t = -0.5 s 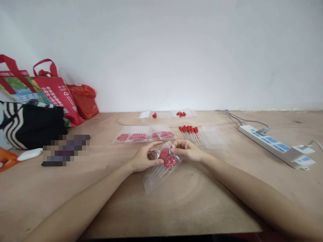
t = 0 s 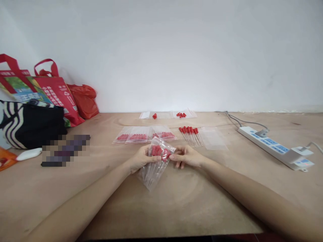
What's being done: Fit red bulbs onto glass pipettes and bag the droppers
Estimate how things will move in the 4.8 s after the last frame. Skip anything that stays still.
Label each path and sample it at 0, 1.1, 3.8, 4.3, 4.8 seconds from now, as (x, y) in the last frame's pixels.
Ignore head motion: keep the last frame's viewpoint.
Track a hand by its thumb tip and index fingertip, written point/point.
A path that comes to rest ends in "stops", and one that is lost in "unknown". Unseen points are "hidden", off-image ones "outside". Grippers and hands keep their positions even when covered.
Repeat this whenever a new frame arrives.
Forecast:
clear zip bag filled with red droppers: (157, 161) (178, 131) (174, 133) stops
empty clear zip bag: hidden hidden (158, 170) (163, 168) (166, 167)
left hand: (164, 159)/(163, 151) (164, 143)/(168, 139) (156, 167)/(160, 147) (174, 178)/(178, 160) (177, 175)/(181, 156)
right hand: (169, 157)/(169, 154) (186, 125)/(187, 126) (199, 133)/(201, 131) unknown

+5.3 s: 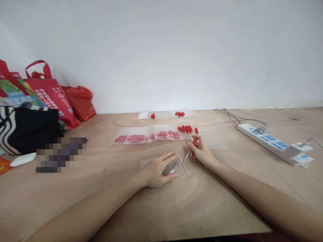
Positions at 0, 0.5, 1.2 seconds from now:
glass droppers with red bulbs: (191, 149) (188, 150) (178, 162)
right hand: (187, 142)/(192, 138) (187, 143)/(191, 141) (185, 159)/(183, 153)

